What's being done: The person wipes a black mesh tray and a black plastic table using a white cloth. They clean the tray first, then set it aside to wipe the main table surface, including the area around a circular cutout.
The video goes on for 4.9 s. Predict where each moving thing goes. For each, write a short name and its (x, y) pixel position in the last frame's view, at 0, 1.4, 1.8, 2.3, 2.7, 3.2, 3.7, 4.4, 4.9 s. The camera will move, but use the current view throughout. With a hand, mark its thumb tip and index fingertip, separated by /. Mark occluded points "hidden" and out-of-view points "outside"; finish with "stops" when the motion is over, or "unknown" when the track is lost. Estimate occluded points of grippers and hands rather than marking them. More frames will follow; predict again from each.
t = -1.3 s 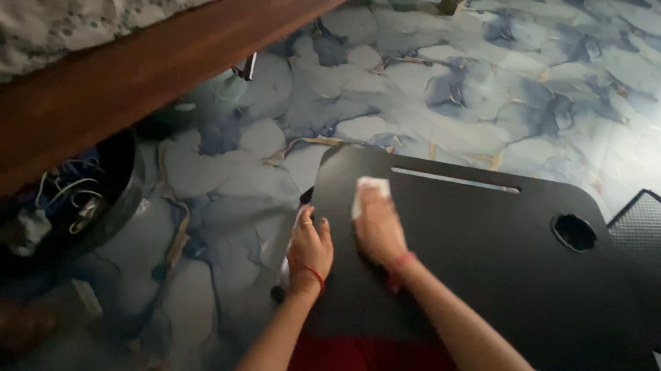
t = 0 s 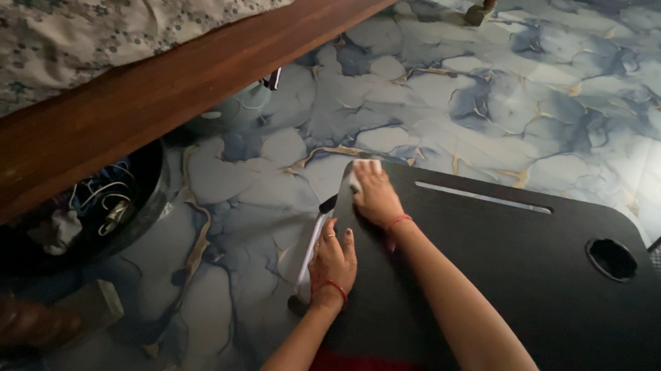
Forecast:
white cloth: (365, 173) (474, 198) (455, 234) (532, 245) (437, 262) (564, 287) (428, 269) (425, 256) (524, 230)
left hand: (348, 230)/(329, 215) (384, 234)/(378, 217) (392, 235)/(383, 221) (392, 236)/(385, 221) (397, 241)/(389, 225) (397, 242)/(390, 227) (401, 243)/(394, 229) (397, 237)/(394, 228) (403, 235)/(393, 221)
right hand: (359, 192)/(358, 162) (464, 212)/(470, 192) (450, 256)/(455, 232) (515, 257)/(526, 232) (427, 286)/(432, 253) (539, 301)/(552, 274) (421, 297)/(425, 261) (412, 282)/(417, 248) (501, 239)/(521, 216)

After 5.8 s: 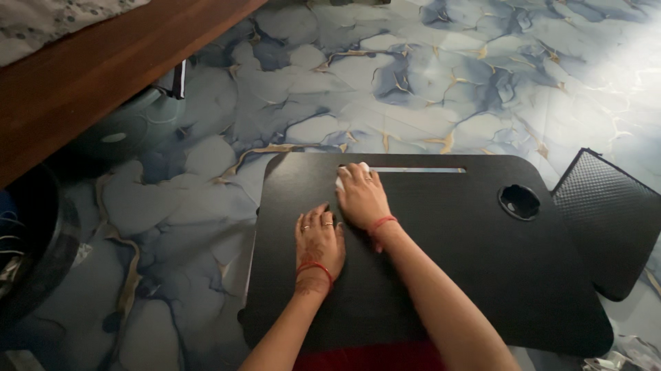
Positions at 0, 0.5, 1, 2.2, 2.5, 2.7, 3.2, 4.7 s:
white cloth: (351, 176) (438, 176) (460, 179) (325, 175) (353, 174) (420, 170) (363, 212) (437, 231)
left hand: (340, 223)/(331, 212) (341, 222)/(333, 214) (340, 222)/(332, 215) (319, 226)/(321, 213) (316, 221)/(320, 214) (318, 219)/(324, 215) (324, 216)/(327, 213) (327, 216)/(330, 215)
right hand: (339, 189)/(343, 171) (421, 182)/(429, 164) (448, 193)/(456, 172) (322, 201)/(319, 170) (352, 194)/(351, 171) (411, 183)/(416, 163) (360, 236)/(360, 207) (425, 257)/(435, 227)

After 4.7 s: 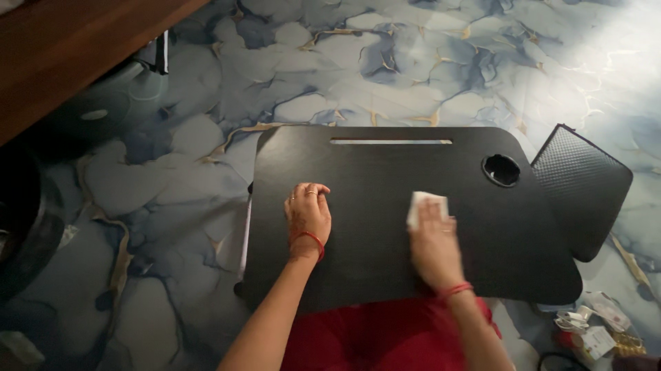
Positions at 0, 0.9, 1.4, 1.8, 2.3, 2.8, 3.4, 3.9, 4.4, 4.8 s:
white cloth: (427, 208) (386, 211) (439, 197) (437, 221) stops
right hand: (415, 232)/(424, 203) (375, 234)/(380, 208) (427, 213)/(435, 188) (473, 185)/(477, 174) (478, 170)/(484, 174) (482, 171)/(484, 169) (483, 173)/(487, 164) (484, 171)/(489, 160) (495, 167)/(501, 159) (496, 172)/(502, 163)

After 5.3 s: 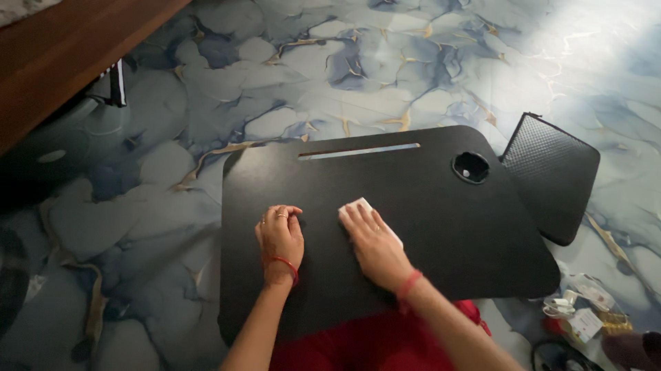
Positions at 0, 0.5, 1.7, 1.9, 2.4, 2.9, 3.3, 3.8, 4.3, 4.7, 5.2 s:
white cloth: (366, 220) (437, 154) (513, 188) (513, 200) (483, 169) (472, 170) (470, 172) (465, 170) (466, 166) (470, 164) (507, 167)
right hand: (354, 239)/(346, 212) (426, 155)/(433, 135) (519, 171)/(520, 159) (523, 178)/(525, 172) (492, 173)/(488, 163) (479, 174)/(473, 170) (483, 175)/(478, 173) (475, 174)/(466, 171) (474, 171)/(469, 166) (472, 165)/(479, 165) (505, 151)/(512, 154)

